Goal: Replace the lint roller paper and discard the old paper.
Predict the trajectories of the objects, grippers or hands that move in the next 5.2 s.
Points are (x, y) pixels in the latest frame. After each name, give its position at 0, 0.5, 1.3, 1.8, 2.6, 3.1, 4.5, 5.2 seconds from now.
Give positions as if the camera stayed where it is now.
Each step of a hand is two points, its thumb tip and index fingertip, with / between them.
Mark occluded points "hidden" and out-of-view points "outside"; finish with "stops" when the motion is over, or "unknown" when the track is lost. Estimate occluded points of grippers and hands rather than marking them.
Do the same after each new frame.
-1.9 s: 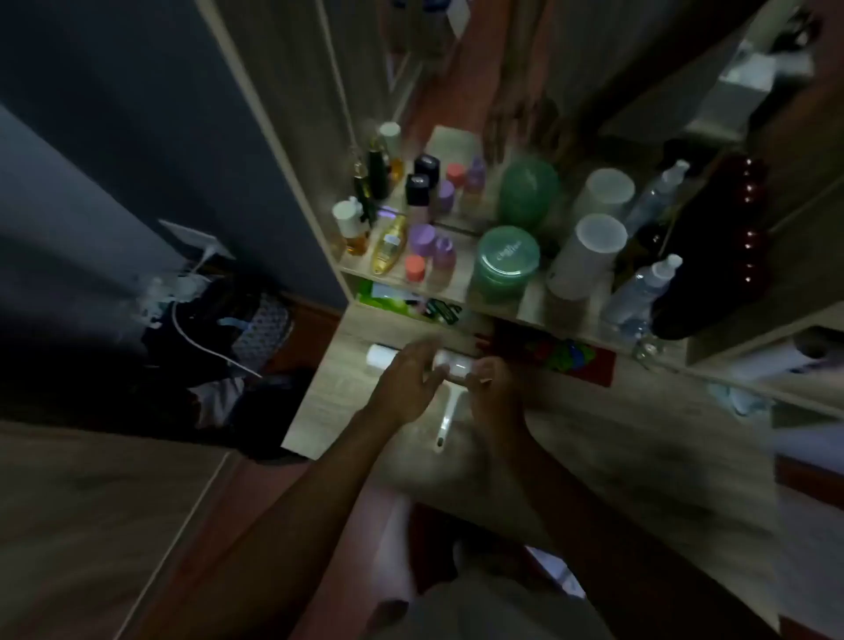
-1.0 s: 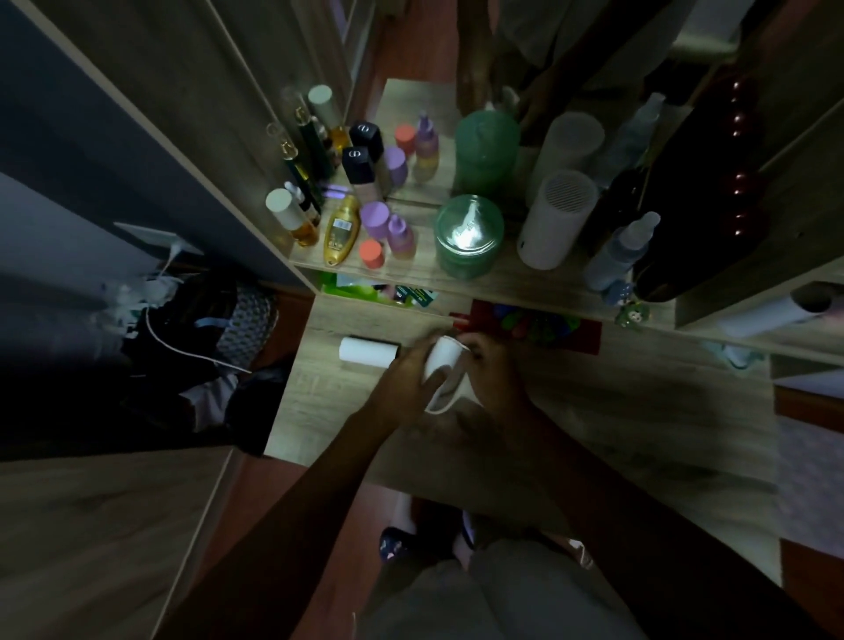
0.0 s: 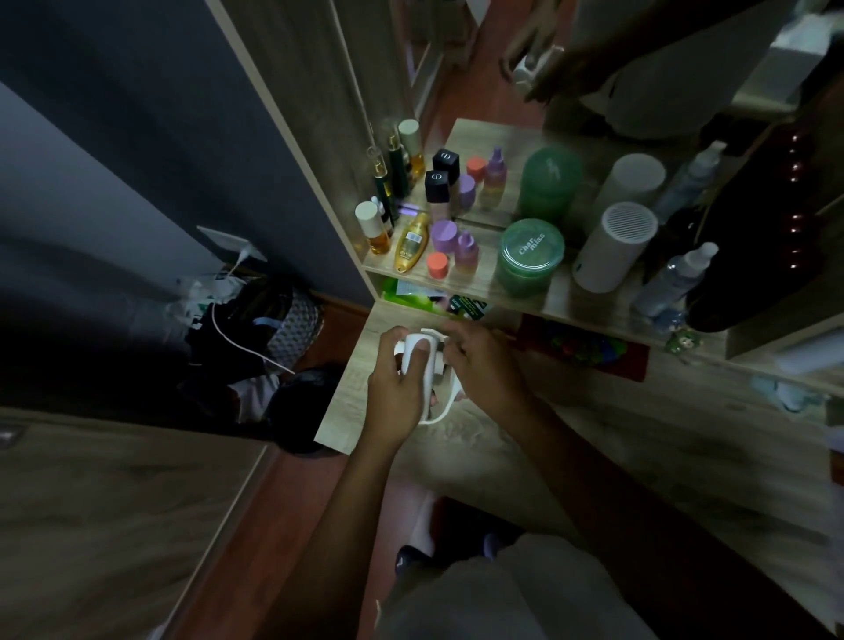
white lint roller paper roll: (418, 369) (425, 360) (445, 363) (448, 370) (449, 376) (454, 388) (421, 374) (422, 355)
white lint roller handle: (455, 384) (467, 386) (504, 416) (507, 430) (513, 407) stops
left hand: (426, 342)/(418, 334) (425, 330)/(420, 318) (453, 333)/(438, 330) (458, 343)/(442, 340) (445, 343)/(449, 353) (465, 351)/(464, 368) (414, 342)/(425, 348) (402, 333)/(403, 340)
right hand: (448, 341)/(436, 329) (465, 345)/(454, 334) (505, 384)/(498, 383) (503, 400)/(501, 402) (470, 348)/(463, 337) (475, 373)/(464, 365) (474, 365)/(480, 359) (469, 347)/(469, 347)

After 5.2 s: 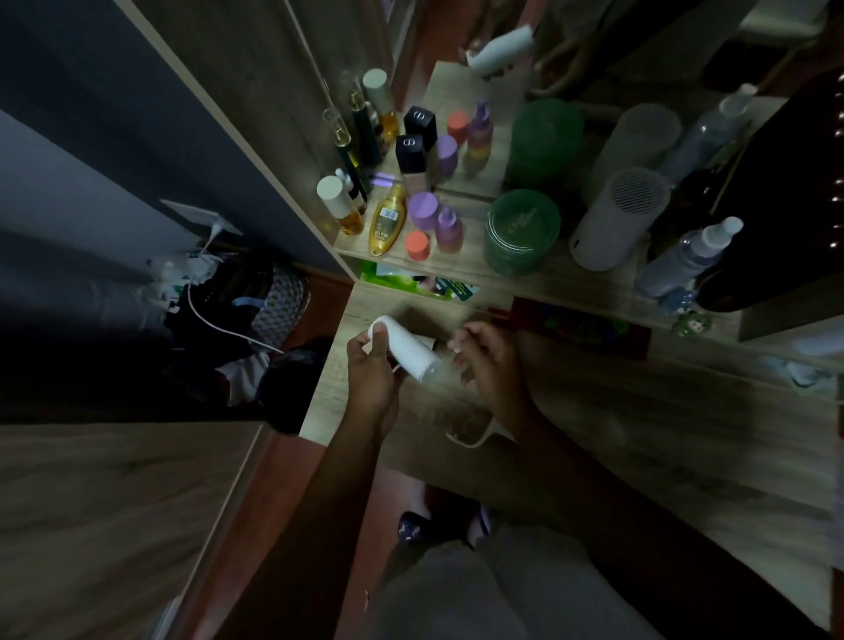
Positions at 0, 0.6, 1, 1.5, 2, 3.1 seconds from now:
round white end cap: (431, 372) (426, 360) (430, 362) (437, 363) (442, 360) (506, 353)
left hand: (380, 327)/(383, 332) (361, 334)/(358, 338) (366, 332)/(362, 336) (372, 330)/(368, 335) (374, 328)/(368, 334) (380, 336)/(372, 347)
right hand: (455, 338)/(455, 339) (414, 379)/(429, 348) (415, 385)/(432, 351) (422, 381)/(438, 357) (423, 377)/(439, 347) (502, 364)/(503, 361)

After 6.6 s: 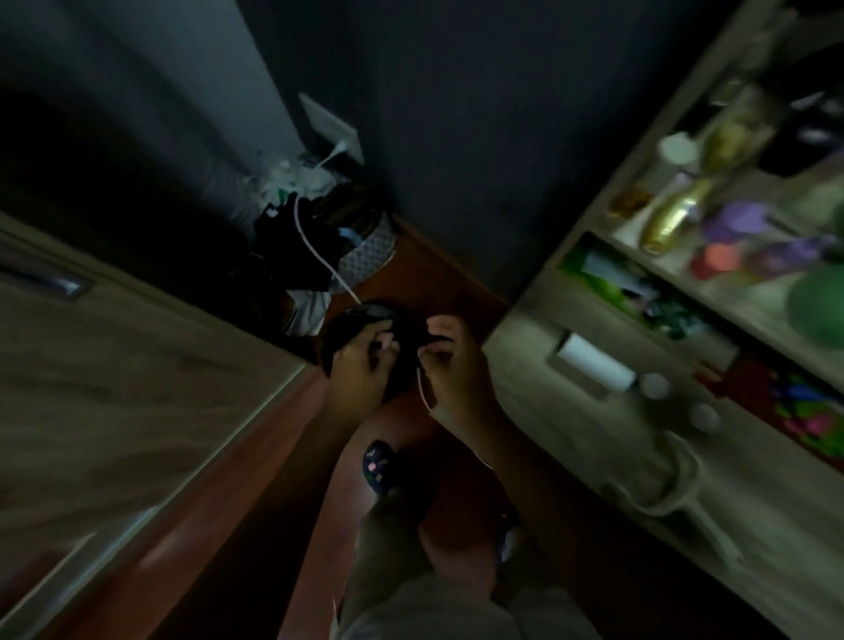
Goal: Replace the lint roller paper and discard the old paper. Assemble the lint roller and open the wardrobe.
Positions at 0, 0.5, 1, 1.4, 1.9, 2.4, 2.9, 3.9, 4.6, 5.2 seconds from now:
white lint roller paper roll: (596, 363) (595, 365) (588, 395) (594, 410) (637, 417) (662, 425) (642, 428) (604, 386) (624, 389) (624, 389)
round white end cap: (654, 387) (651, 385) (629, 382) (637, 375) (664, 396) (666, 400) (638, 382) (566, 367) (579, 367) (580, 368)
round white end cap: (704, 418) (704, 418) (704, 418) (704, 418) (704, 418) (704, 418) (699, 417) (687, 414) stops
left hand: (397, 348)/(389, 325) (608, 389)/(604, 360) (623, 422)/(594, 381) (635, 444)/(601, 376) (666, 448)/(664, 370) (694, 456)/(707, 378) (686, 439)/(676, 385) (637, 384)/(630, 383) (651, 381)/(649, 382) (653, 384)/(650, 385)
right hand: (424, 350)/(429, 324) (676, 408)/(670, 389) (661, 407)/(659, 369) (671, 399)/(672, 380) (713, 429)/(728, 406) (735, 434)/(737, 415) (735, 419)/(719, 400) (712, 420)/(707, 409) (709, 412)/(702, 403) (717, 417)/(707, 408)

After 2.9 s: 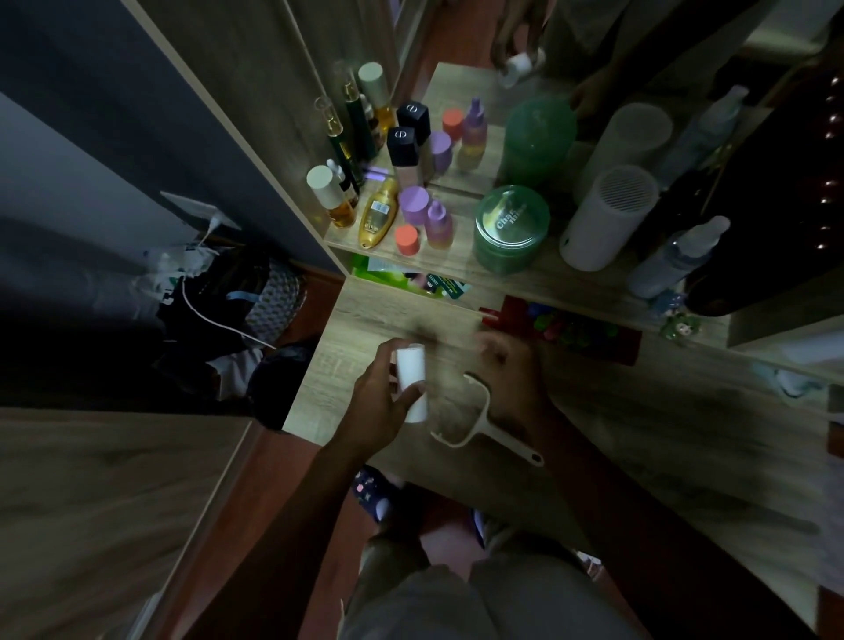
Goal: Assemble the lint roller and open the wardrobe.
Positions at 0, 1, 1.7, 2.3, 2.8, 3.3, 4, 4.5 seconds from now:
white lint roller paper roll: (411, 383) (380, 361) (388, 359) (387, 360) (388, 359) (377, 344) (338, 358) (296, 370)
white lint roller handle: (485, 426) (485, 426) (485, 426) (485, 426) (485, 426) (482, 426) (455, 401) (380, 363)
round white end cap: (410, 347) (353, 356) (356, 354) (356, 355) hidden hidden hidden hidden
round white end cap: (482, 353) (443, 360) (412, 361) (411, 363) (417, 367) (409, 361) (374, 374) (339, 400)
left hand: (423, 382)/(407, 343) (376, 353)/(386, 352) (379, 348)/(388, 348) (379, 350)/(388, 350) (384, 352)/(372, 348) (381, 341)/(353, 327) (341, 354)/(318, 336) (298, 369)/(287, 329)
right hand: (486, 350)/(474, 339) (454, 358)/(454, 350) (425, 356)/(424, 350) (426, 358)/(425, 353) (424, 366)/(429, 360) (474, 380)/(487, 390) (458, 384)/(458, 383) (370, 327)/(398, 350)

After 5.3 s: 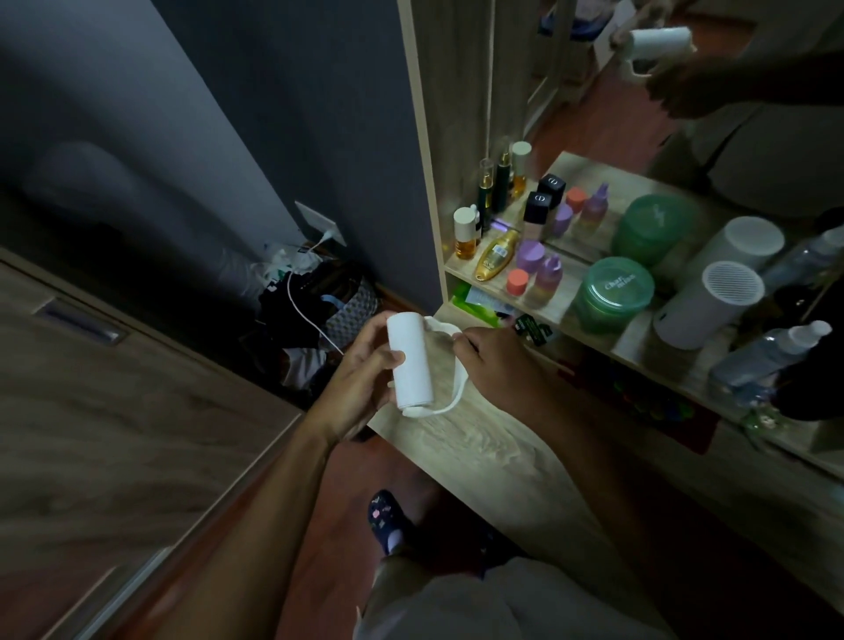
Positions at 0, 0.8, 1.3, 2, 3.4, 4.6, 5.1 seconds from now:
white lint roller paper roll: (409, 359) (426, 369) (430, 378) (423, 356) (67, 332) (39, 287) outside
white lint roller handle: (460, 369) (467, 379) (470, 386) (465, 363) (46, 336) (28, 277) outside
round white end cap: (417, 405) (427, 417) (430, 426) hidden hidden hidden hidden
wooden sliding wardrobe door: (119, 429) (119, 429) (119, 429) (119, 429) (119, 429) outside outside
left hand: (409, 361)/(413, 326) (427, 362)/(429, 330) (438, 349)/(433, 336) (434, 340)/(415, 302) (72, 313)/(28, 289) (44, 314)/(47, 334) outside
right hand: (456, 336)/(470, 365) (459, 342)/(474, 367) (460, 339)/(471, 371) (450, 308)/(468, 336) (89, 297)/(143, 314) (67, 266)/(90, 286) outside/(19, 329)

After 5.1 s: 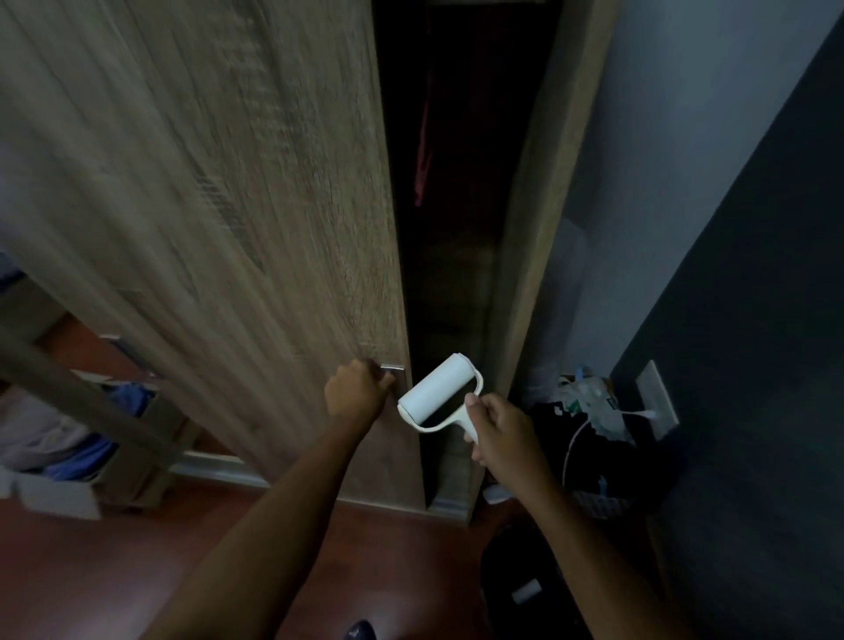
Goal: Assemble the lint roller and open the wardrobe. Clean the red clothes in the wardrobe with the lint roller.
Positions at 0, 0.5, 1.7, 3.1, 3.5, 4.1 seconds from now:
white lint roller paper roll: (437, 388) (326, 325) (191, 273) (229, 150) (219, 248) (223, 169)
white lint roller handle: (463, 416) (344, 352) (215, 296) (263, 187) (252, 274) (259, 204)
wooden sliding wardrobe door: (244, 224) (12, 210) outside outside stops
red long-sleeved top: hidden (348, 242) (348, 242) (292, 267) (278, 243) (263, 265)
left hand: (392, 374)/(380, 378) (234, 267)/(178, 246) (102, 220)/(3, 187) (185, 253)/(200, 248) (133, 244)/(147, 255) (128, 242)/(140, 251)
right hand: (470, 396)/(470, 422) (333, 368)/(345, 352) (211, 304)/(207, 303) (257, 205)/(256, 201) (250, 292)/(245, 288) (253, 224)/(256, 231)

